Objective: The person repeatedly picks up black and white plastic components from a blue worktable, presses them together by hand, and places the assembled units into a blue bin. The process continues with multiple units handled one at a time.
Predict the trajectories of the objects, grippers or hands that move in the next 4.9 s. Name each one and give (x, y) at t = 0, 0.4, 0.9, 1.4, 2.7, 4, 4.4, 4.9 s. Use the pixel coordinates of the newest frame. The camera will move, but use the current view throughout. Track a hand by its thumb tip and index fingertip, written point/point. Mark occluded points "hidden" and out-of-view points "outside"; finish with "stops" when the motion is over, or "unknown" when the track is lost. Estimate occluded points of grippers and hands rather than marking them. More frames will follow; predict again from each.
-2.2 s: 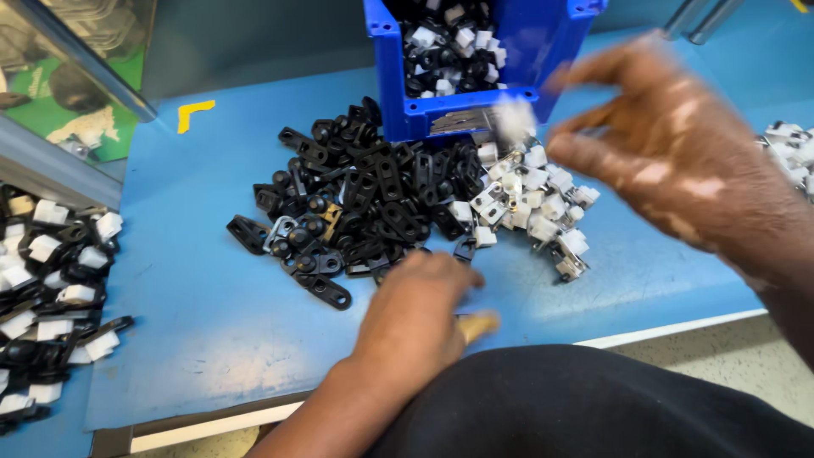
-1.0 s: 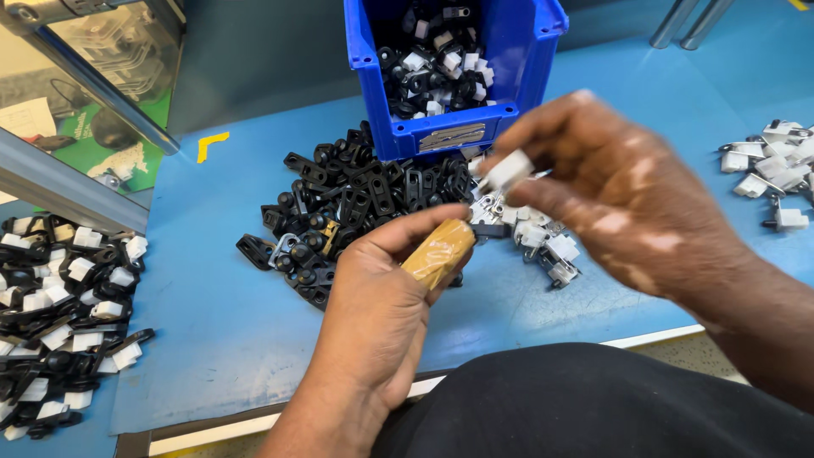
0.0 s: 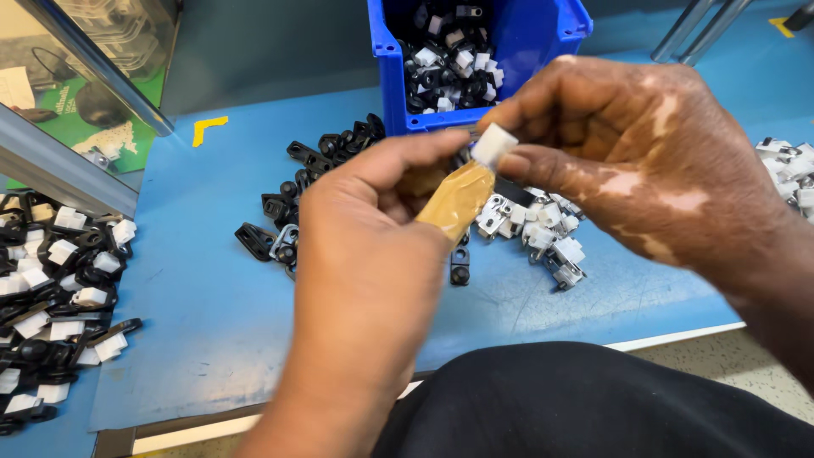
white plastic block with metal tab: (493, 146) (508, 126) (527, 90) (573, 68) (665, 124) hidden hidden hidden
black oval plastic link: (506, 190) (485, 155) (499, 129) (518, 94) (672, 77) hidden hidden hidden
white plastic block with metal tab: hidden hidden hidden hidden hidden (536, 334) (546, 303) (561, 254)
black oval plastic link: hidden hidden hidden hidden hidden (461, 351) (451, 336) (465, 287)
left hand: (459, 215)/(474, 138) (459, 155)/(452, 102) (486, 136)/(479, 101) (482, 111)/(457, 82) (588, 148)/(581, 69) (481, 305)/(502, 303) (446, 316)/(458, 301) (453, 256)/(467, 257)
right hand: (506, 163)/(494, 131) (520, 164)/(536, 92) (523, 128)/(557, 71) (524, 102)/(537, 75) (626, 185)/(704, 91) (520, 264)/(512, 250) (540, 357)/(522, 343) (562, 273)/(568, 247)

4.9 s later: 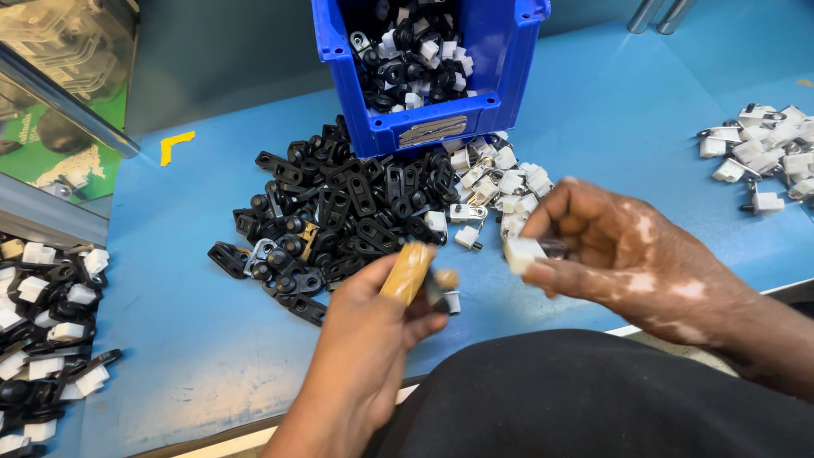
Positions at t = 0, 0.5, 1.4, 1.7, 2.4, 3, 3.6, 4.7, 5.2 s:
white plastic block with metal tab: (524, 254) (508, 193) (479, 141) (480, 150) (491, 116) (459, 175) (480, 198) hidden hidden
black oval plastic link: (435, 293) (490, 241) (476, 174) (472, 195) (454, 145) (436, 164) (482, 159) hidden hidden
white plastic block with metal tab: (453, 303) (453, 303) (453, 303) (453, 303) (453, 303) (453, 303) (453, 303) (453, 303) (525, 344)
left hand: (419, 263)/(436, 261) (450, 215)/(471, 211) (450, 214)/(449, 131) (454, 174)/(454, 140) (418, 126)/(402, 106) (424, 130)/(406, 91) (431, 238)/(443, 153) (354, 308)/(359, 273) (402, 273)/(416, 250)
right hand: (527, 274)/(535, 243) (522, 198)/(505, 170) (483, 162)/(476, 114) (490, 194)/(518, 127) (490, 150)/(494, 89) (470, 196)/(485, 153) (469, 252)/(529, 164) (451, 321)/(455, 277) (558, 357)/(506, 334)

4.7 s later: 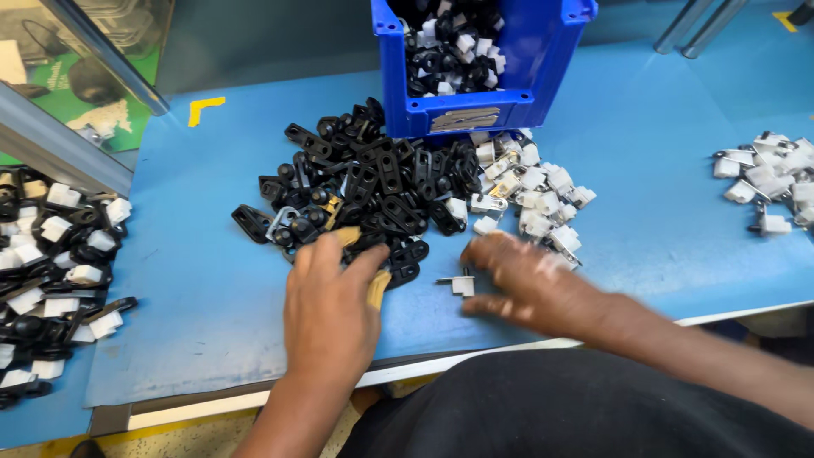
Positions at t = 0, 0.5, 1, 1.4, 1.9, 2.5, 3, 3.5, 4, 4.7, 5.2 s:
white plastic block with metal tab: (462, 285) (555, 326) (566, 161) (566, 170) (555, 83) (590, 60) (623, 22) (589, 61) (618, 70) hidden hidden
black oval plastic link: hidden (442, 265) (526, 186) (518, 185) (524, 117) (548, 104) (553, 74) (535, 44) (594, 54) hidden hidden
pile of white plastic blocks: (528, 193) (528, 193) (528, 193) (528, 193) (528, 193) (528, 193) (528, 193) (528, 193) (528, 193) (528, 193) (512, 201)
left hand: (374, 283)/(384, 249) (433, 249)/(447, 230) (497, 179)/(528, 187) (494, 185)/(528, 188) (505, 160)/(498, 75) (508, 134)/(505, 80) (525, 46)/outside (513, 75)/(494, 9) (537, 96)/(526, 32) (408, 282)/(415, 261) (405, 288)/(417, 226)
right hand: (466, 307)/(473, 266) (583, 345)/(530, 320) (581, 196)/(573, 153) (584, 187)/(566, 166) (563, 119)/(558, 63) (566, 104)/(613, 43) (601, 77)/(618, 46) (571, 104)/(580, 52) (564, 146)/(646, 50) (617, 167)/(644, 151) (562, 210)/(552, 205)

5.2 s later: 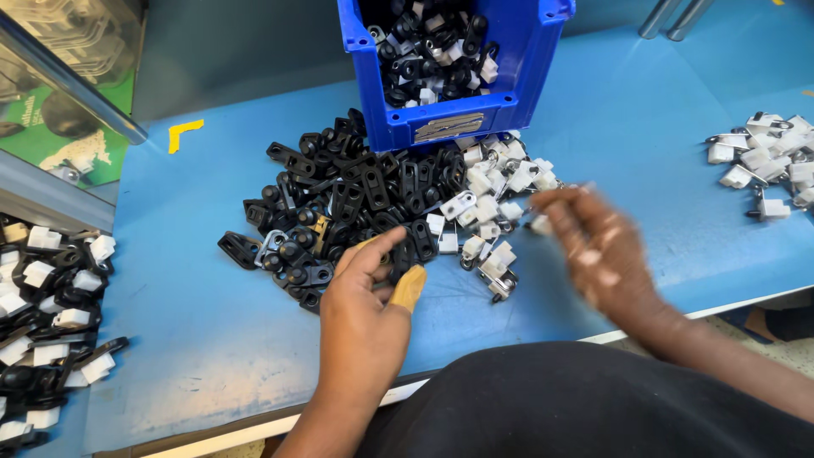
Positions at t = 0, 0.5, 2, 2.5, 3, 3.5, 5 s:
white plastic block with metal tab: hidden hidden (497, 180) (513, 141) (528, 125) (562, 113) (506, 170)
black oval plastic link: hidden hidden (479, 201) (492, 165) (502, 187) (511, 140) (506, 131)
pile of white plastic blocks: (499, 204) (492, 212) (505, 248) stops
left hand: (396, 302)/(403, 237) (405, 299)/(413, 237) (451, 207)/(469, 190) (464, 173)/(462, 132) (474, 175)/(473, 122) (463, 170)/(455, 139) (480, 144)/(463, 72)
right hand: (551, 208)/(541, 202) (507, 241)/(512, 208) (508, 192)/(487, 161) (523, 177)/(520, 117) (522, 173)/(534, 111) (549, 152)/(564, 115) (480, 217)/(520, 127)

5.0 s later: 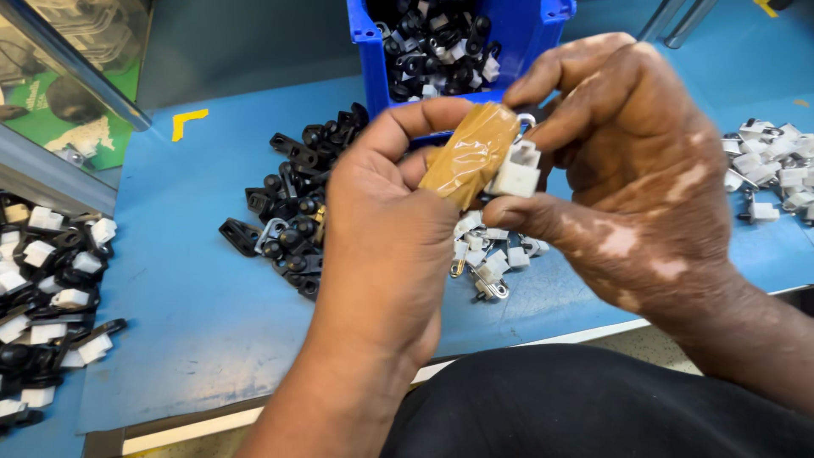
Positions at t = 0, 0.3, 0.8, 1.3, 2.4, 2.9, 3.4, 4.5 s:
white plastic block with metal tab: (516, 169) (516, 172) (487, 331) hidden hidden hidden hidden hidden
black oval plastic link: (519, 131) (519, 135) (504, 325) (482, 334) hidden hidden hidden hidden
white plastic block with metal tab: hidden hidden hidden hidden hidden (475, 219) (487, 196) (509, 147)
black oval plastic link: hidden hidden hidden hidden (431, 285) (445, 251) (471, 214) (492, 183)
left hand: (491, 143)/(477, 74) (491, 166)/(476, 98) (429, 284)/(444, 252) (385, 242)/(391, 192) (418, 297)/(440, 253) (418, 254)/(427, 225) (443, 211)/(452, 181) (456, 203)/(465, 122)
right hand: (491, 214)/(532, 128) (479, 231)/(538, 135) (521, 238)/(523, 232) (502, 316)/(491, 321) (474, 245)/(472, 229) (478, 231)/(465, 212) (483, 213)/(477, 183) (511, 178)/(505, 119)

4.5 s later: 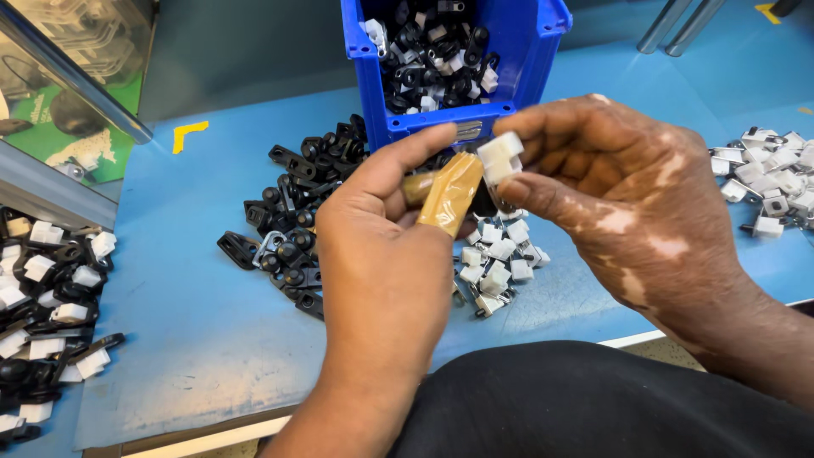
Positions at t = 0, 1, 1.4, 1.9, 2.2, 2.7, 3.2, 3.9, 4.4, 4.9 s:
white plastic block with metal tab: (500, 156) (516, 126) (529, 97) (464, 137) (476, 113) (496, 150) (498, 83) hidden hidden hidden
black oval plastic link: (485, 191) (488, 168) (465, 115) (432, 137) (437, 102) (479, 133) (481, 77) hidden hidden hidden
white plastic block with metal tab: hidden hidden hidden hidden hidden hidden hidden (471, 189) (478, 150) (471, 129)
black oval plastic link: hidden hidden hidden hidden hidden hidden hidden (440, 241) (450, 184) (463, 160)
left hand: (449, 211)/(457, 130) (478, 142)/(462, 131) (418, 128)/(412, 96) (414, 125)/(388, 93) (424, 122)/(393, 78) (437, 119)/(435, 89) (371, 244)/(366, 215) (423, 259)/(430, 209) (409, 186)/(438, 185) (451, 172)/(458, 103)
right hand: (502, 187)/(496, 128) (512, 163)/(540, 113) (491, 121)/(505, 91) (444, 164)/(443, 112) (465, 150)/(467, 104) (466, 207)/(514, 121) (488, 165)/(504, 99) (471, 208)/(455, 189) (485, 163)/(476, 137) (477, 151)/(470, 137)

